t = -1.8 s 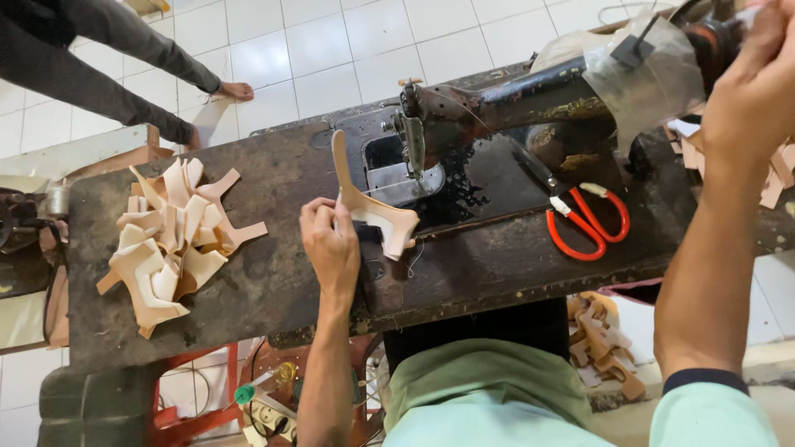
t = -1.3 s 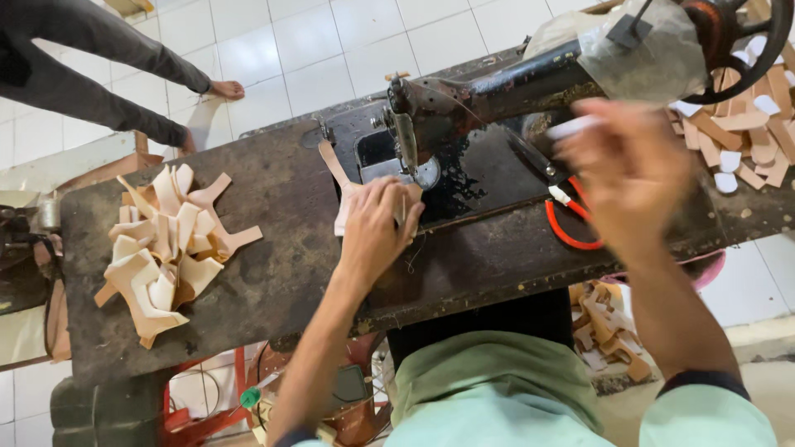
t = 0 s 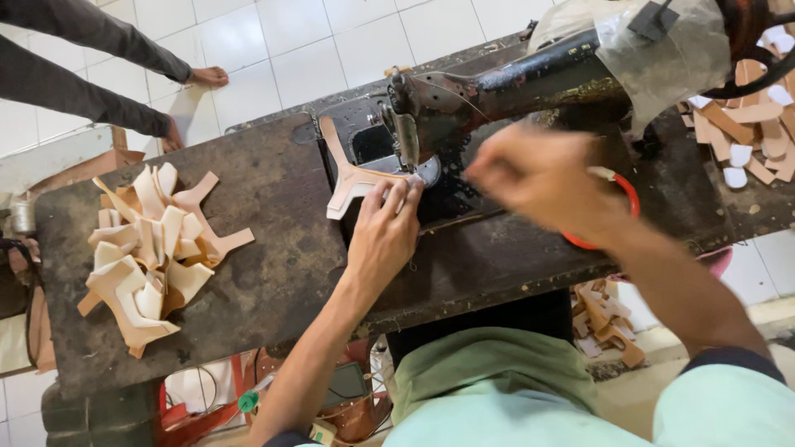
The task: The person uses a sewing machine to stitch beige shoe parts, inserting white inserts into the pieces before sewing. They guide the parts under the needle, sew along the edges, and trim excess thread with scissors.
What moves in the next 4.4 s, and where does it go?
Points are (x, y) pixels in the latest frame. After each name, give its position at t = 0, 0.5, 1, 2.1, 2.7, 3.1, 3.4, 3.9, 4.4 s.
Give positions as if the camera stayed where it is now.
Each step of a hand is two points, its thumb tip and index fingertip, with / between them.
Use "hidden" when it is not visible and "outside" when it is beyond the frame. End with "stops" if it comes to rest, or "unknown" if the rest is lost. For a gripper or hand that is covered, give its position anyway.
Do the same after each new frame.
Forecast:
beige shoe part with long strap: (356, 178) (357, 168) (362, 138) (401, 199) (424, 220) (462, 181) (408, 159) (386, 160) (357, 182)
black sewing machine handwheel: (752, 31) (749, 28) (761, 57) stops
left hand: (411, 216)/(416, 177) (403, 206)/(413, 171) (388, 196)/(395, 181) (421, 208)/(409, 188) (405, 200)/(384, 182) (407, 199)/(386, 188) (406, 199)/(391, 199) (390, 184)/(385, 161) (401, 206)/(397, 188)
right hand: (493, 167)/(504, 152) (762, 26)/(769, 12) (436, 129)/(424, 106) (434, 149)/(422, 144) (432, 148)/(425, 155) (432, 148)/(428, 158) (426, 145)/(417, 148) (425, 142)/(412, 142) (423, 143)/(415, 148)

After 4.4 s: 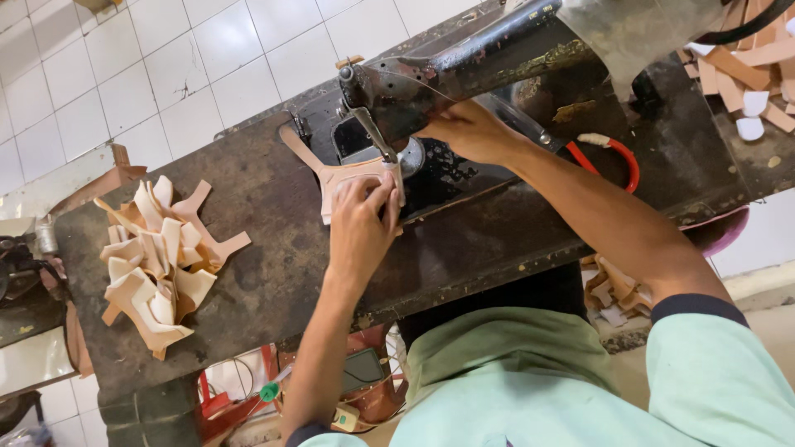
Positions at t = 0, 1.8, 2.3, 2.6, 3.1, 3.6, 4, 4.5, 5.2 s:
beige shoe part with long strap: (345, 175) (329, 141) (336, 139) stops
red-handled scissors: (569, 151) (569, 151) (569, 151) (569, 151) (569, 151) (569, 151) (548, 176) (499, 231) (509, 270)
beige U-shaped shoe part: (144, 312) (144, 312) (155, 297) (122, 297) (135, 306) (387, 237) (360, 233) (357, 244) (358, 248)
left hand: (397, 193)/(391, 175) (375, 176)/(356, 156) (156, 278)/(137, 284) (125, 292)/(107, 293) (117, 300)/(120, 300) (410, 222)/(403, 212) (395, 214)/(385, 197) (396, 218)/(389, 201) (395, 222)/(379, 206)
right hand: (414, 126)/(407, 132) (640, 14)/outside (450, 212)/(443, 185) (455, 208)/(447, 185) (454, 207)/(446, 186) (464, 201)/(463, 185) (551, 194)/(565, 142) (482, 243)/(508, 201) (505, 277)/(501, 264)

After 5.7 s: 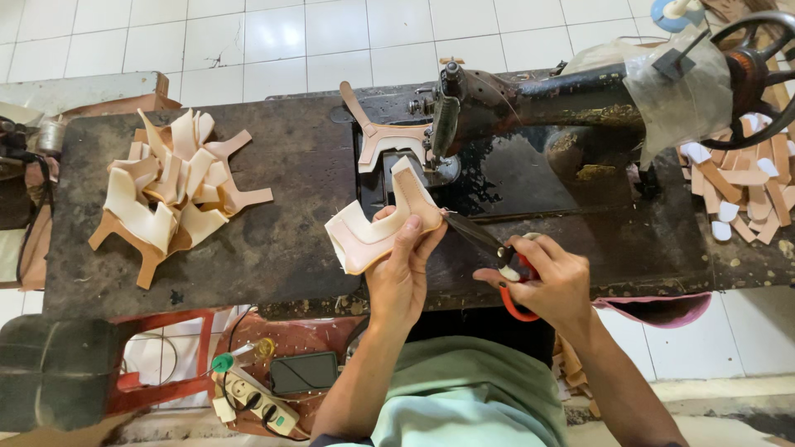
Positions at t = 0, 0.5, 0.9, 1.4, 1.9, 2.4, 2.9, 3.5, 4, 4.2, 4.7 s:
beige shoe part with long strap: (383, 134) (383, 134) (383, 134) (383, 134) (463, 156) (460, 160) (463, 158) (452, 169) (461, 158) (462, 159) (467, 158)
small white insert: hidden hidden hidden hidden (480, 160) (476, 163) (483, 160) (467, 174) (475, 157) stops
red-handled scissors: (509, 261) (513, 251) (553, 213) (569, 217) stops
beige U-shaped shoe part: (385, 227) (385, 225) (400, 214) (398, 187) (390, 171) (392, 168) (392, 158) (393, 154) (389, 153) (391, 147) (389, 141)
left hand: (411, 222)/(398, 206) (412, 220)/(409, 208) (439, 238)/(429, 223) (421, 198)/(417, 188) (417, 189)/(422, 180) (415, 191)/(426, 180) (404, 186)/(413, 177) (422, 187)/(411, 154) (419, 186)/(411, 165) stops
right hand: (477, 277)/(513, 249) (488, 259)/(518, 238) (551, 229)/(570, 204) (446, 158)/(442, 147) (456, 121)/(449, 68) (450, 125)/(443, 96) (444, 133)/(444, 90) (455, 173)/(465, 173) (456, 174)/(473, 166) (458, 174)/(468, 161) (456, 170)/(473, 167)

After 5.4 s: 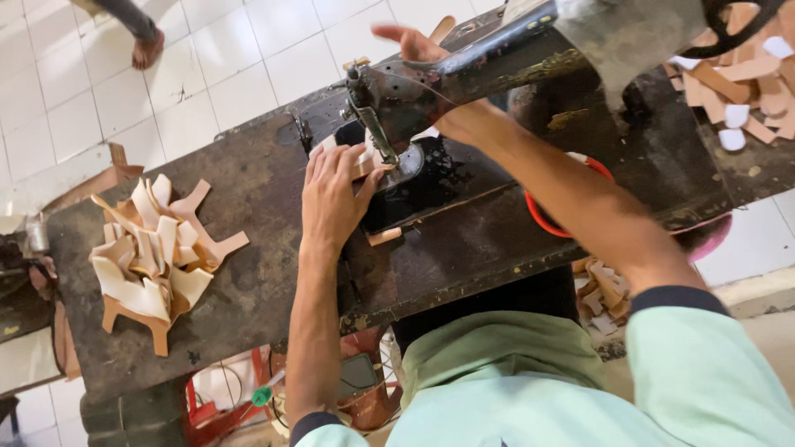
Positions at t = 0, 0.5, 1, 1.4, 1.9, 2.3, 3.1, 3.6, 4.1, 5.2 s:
beige U-shaped shoe part: (352, 159) (369, 193) (371, 200) (371, 200) (371, 200) (371, 200) (371, 200) (371, 200) (371, 200) (366, 179)
short beige strap: hidden hidden hidden hidden hidden (730, 22) (496, 199) (466, 238) (458, 249) (444, 181)
small white insert: hidden hidden hidden hidden hidden hidden (490, 177) (454, 193) (474, 179) hidden
left hand: (380, 170)/(360, 148) (409, 216)/(402, 205) (417, 225)/(413, 216) (416, 222)/(411, 214) (418, 225)/(413, 217) (422, 225)/(418, 216) (489, 200)/(483, 183) (452, 207)/(454, 203) (454, 226)/(457, 225) (405, 191)/(398, 170)
right hand: (414, 71)/(388, 61) (614, 163)/(601, 168) (708, 32)/(716, 19) outside outside (746, 11)/outside (510, 205)/(517, 196) (466, 214)/(465, 197) (491, 172)/(499, 161) (465, 190)/(464, 183)

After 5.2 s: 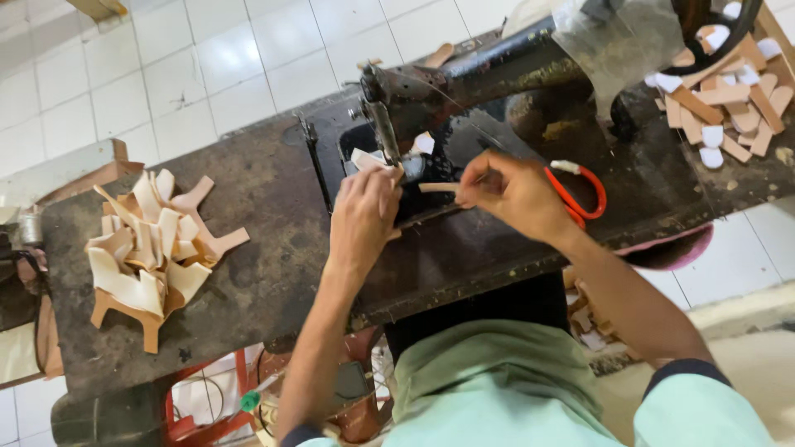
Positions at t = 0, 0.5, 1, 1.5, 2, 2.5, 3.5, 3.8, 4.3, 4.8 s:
red-handled scissors: (553, 180) (553, 180) (553, 180) (553, 180) (553, 180) (553, 180) (553, 180) (537, 182) (486, 169) (479, 162)
beige U-shaped shoe part: (368, 180) (369, 180) (368, 179) (365, 178) (361, 175) (359, 173) (356, 173) (371, 201) (374, 196) (375, 195)
short beige strap: (442, 187) (414, 170) (415, 169) (428, 157) (427, 157) (416, 166) (420, 156) (430, 149) stops
black sewing machine handwheel: (711, 19) (711, 19) (711, 19) (710, 12) (690, 8) stops
left hand: (404, 195)/(398, 175) (401, 205)/(397, 191) (396, 208)/(397, 184) (392, 207)/(397, 171) (390, 201)/(395, 174) (389, 198)/(393, 181) (384, 195)/(388, 180) (374, 154)/(374, 135) (383, 131)/(378, 129) (384, 125)/(381, 125)
right hand: (462, 196)/(461, 189) (429, 164)/(430, 160) (424, 161)/(425, 156) (714, 11)/(717, 14) (507, 136)/(521, 141) (424, 162)/(426, 154) (435, 173)/(427, 157) (536, 205)/(541, 164) (476, 200)/(493, 160) (469, 192)/(483, 157)

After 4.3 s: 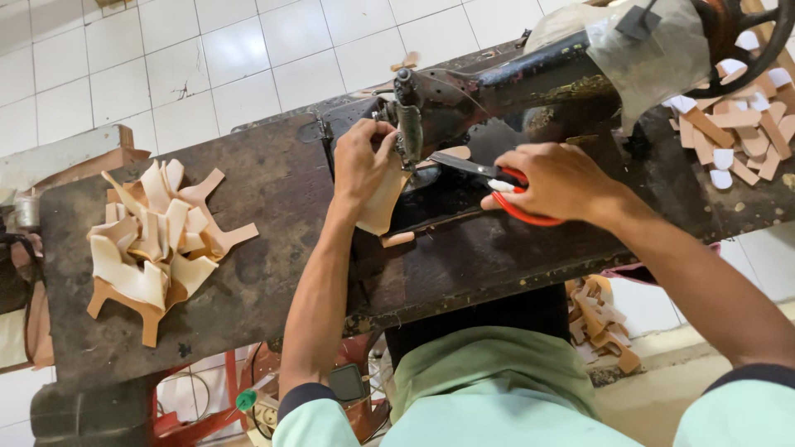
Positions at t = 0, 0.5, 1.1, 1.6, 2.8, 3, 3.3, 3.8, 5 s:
red-handled scissors: (499, 178) (492, 171) (566, 174) stops
beige U-shaped shoe part: (383, 199) (385, 197) (379, 203) (447, 210) (443, 200) (443, 200) (443, 201) (424, 182) (424, 178)
short beige strap: (447, 155) (447, 155) (432, 159) hidden hidden hidden hidden hidden hidden
left hand: (394, 134)/(390, 132) (396, 128)/(393, 128) (380, 170)/(384, 156) (407, 201)/(404, 190) (401, 191)/(396, 184) (401, 191)/(397, 185) (401, 192)/(396, 185) (397, 185)/(393, 176) (387, 183)/(388, 176)
right hand: (486, 208)/(503, 169) (479, 200)/(493, 165) (431, 146)/(426, 126) (428, 140)/(421, 108) (426, 148)/(423, 142) (428, 147)/(428, 147) (427, 146)/(426, 143) (428, 144)/(424, 135) (434, 146)/(431, 152)

